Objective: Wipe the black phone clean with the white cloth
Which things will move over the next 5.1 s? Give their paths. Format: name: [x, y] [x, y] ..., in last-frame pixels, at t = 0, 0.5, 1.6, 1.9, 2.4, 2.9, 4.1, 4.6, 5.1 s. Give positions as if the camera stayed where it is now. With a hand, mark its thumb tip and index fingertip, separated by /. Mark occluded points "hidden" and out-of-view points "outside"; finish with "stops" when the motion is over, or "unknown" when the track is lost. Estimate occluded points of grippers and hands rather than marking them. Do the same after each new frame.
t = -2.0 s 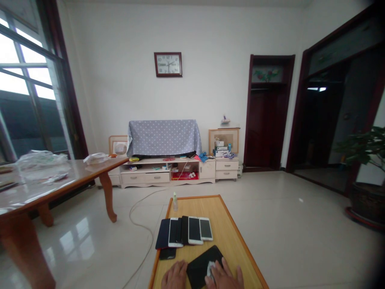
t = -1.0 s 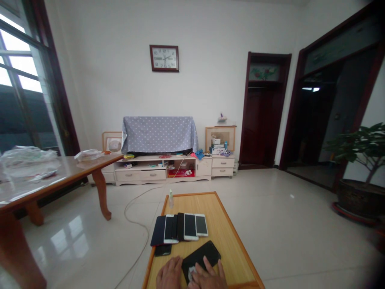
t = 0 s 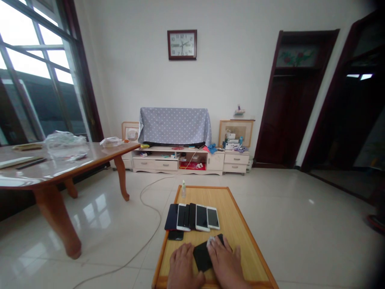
small white cloth: [211, 242] [212, 242] [198, 246] [216, 233] [229, 245] [203, 246] [217, 236] [222, 247] [223, 253]
left hand: [198, 275]/[193, 248] [200, 272]/[195, 248] [199, 264]/[196, 246] [203, 269]/[196, 246] [203, 267]/[197, 245] [203, 264]/[198, 245] [204, 269]/[197, 246] stops
right hand: [210, 249]/[207, 243] [212, 249]/[210, 242] [202, 250]/[198, 243] [217, 239]/[216, 232] [228, 250]/[228, 243] [207, 250]/[204, 241] [216, 242]/[215, 236] [221, 251]/[220, 246] [223, 259]/[221, 252]

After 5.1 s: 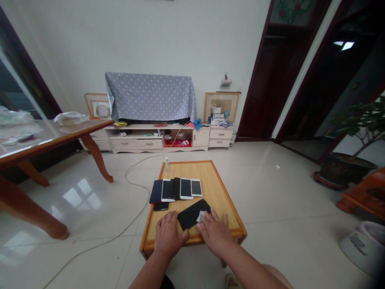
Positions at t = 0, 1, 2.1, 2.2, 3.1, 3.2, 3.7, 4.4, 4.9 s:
small white cloth: [202, 216] [186, 224] [200, 204] [192, 210] [202, 200] [197, 204] [186, 217] [208, 210] [207, 212]
right hand: [201, 221]/[201, 215] [187, 228]/[184, 227] [197, 208]/[197, 205] [190, 215]/[190, 210] [199, 204]/[200, 199] [195, 211]/[196, 204] [188, 222]/[187, 213] [205, 217]/[206, 210] [205, 219]/[204, 212]

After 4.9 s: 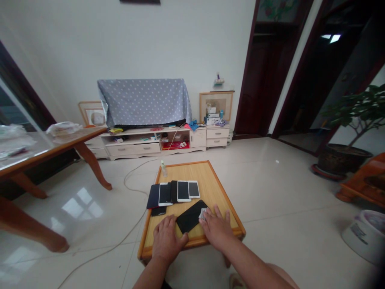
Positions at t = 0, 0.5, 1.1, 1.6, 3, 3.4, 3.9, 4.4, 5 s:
small white cloth: [203, 214] [193, 220] [188, 220] [188, 219] [198, 209] [192, 211] [178, 222] [180, 218] [193, 207]
right hand: [200, 221]/[200, 215] [189, 227]/[189, 223] [192, 226]/[187, 219] [196, 213]/[191, 214] [198, 213]/[195, 214] [193, 214]/[189, 216] [183, 228]/[178, 228] [182, 224]/[178, 219] [193, 212]/[192, 206]

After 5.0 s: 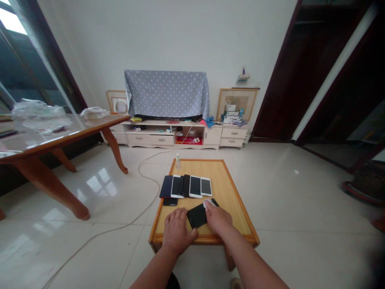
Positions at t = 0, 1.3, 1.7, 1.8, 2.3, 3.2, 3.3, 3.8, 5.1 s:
black phone: [202, 213] [202, 213] [204, 213] [204, 213] [205, 210] [205, 211] [205, 212] [207, 210] [211, 208]
small white cloth: [206, 204] [220, 206] [221, 205] [221, 205] [228, 203] [223, 198] [222, 199] [196, 217] [200, 211]
right hand: [207, 209]/[205, 203] [223, 209]/[222, 208] [224, 208]/[222, 205] [225, 209]/[223, 205] [228, 206]/[228, 207] [223, 200]/[219, 196] [222, 201]/[218, 197] [198, 217]/[196, 219] [203, 209]/[203, 213]

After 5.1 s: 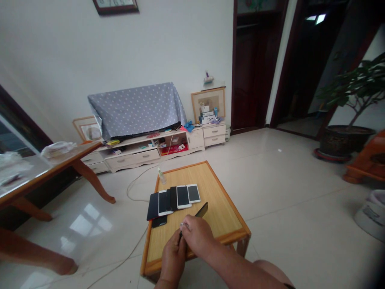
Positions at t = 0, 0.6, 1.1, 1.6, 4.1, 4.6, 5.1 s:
black phone: [197, 217] [189, 224] [188, 255] outside outside outside outside
small white cloth: [183, 226] [196, 205] [217, 210] [213, 277] hidden hidden hidden
right hand: [185, 223]/[186, 227] [196, 206]/[195, 209] [216, 208]/[214, 209] [208, 286]/[211, 263] unknown

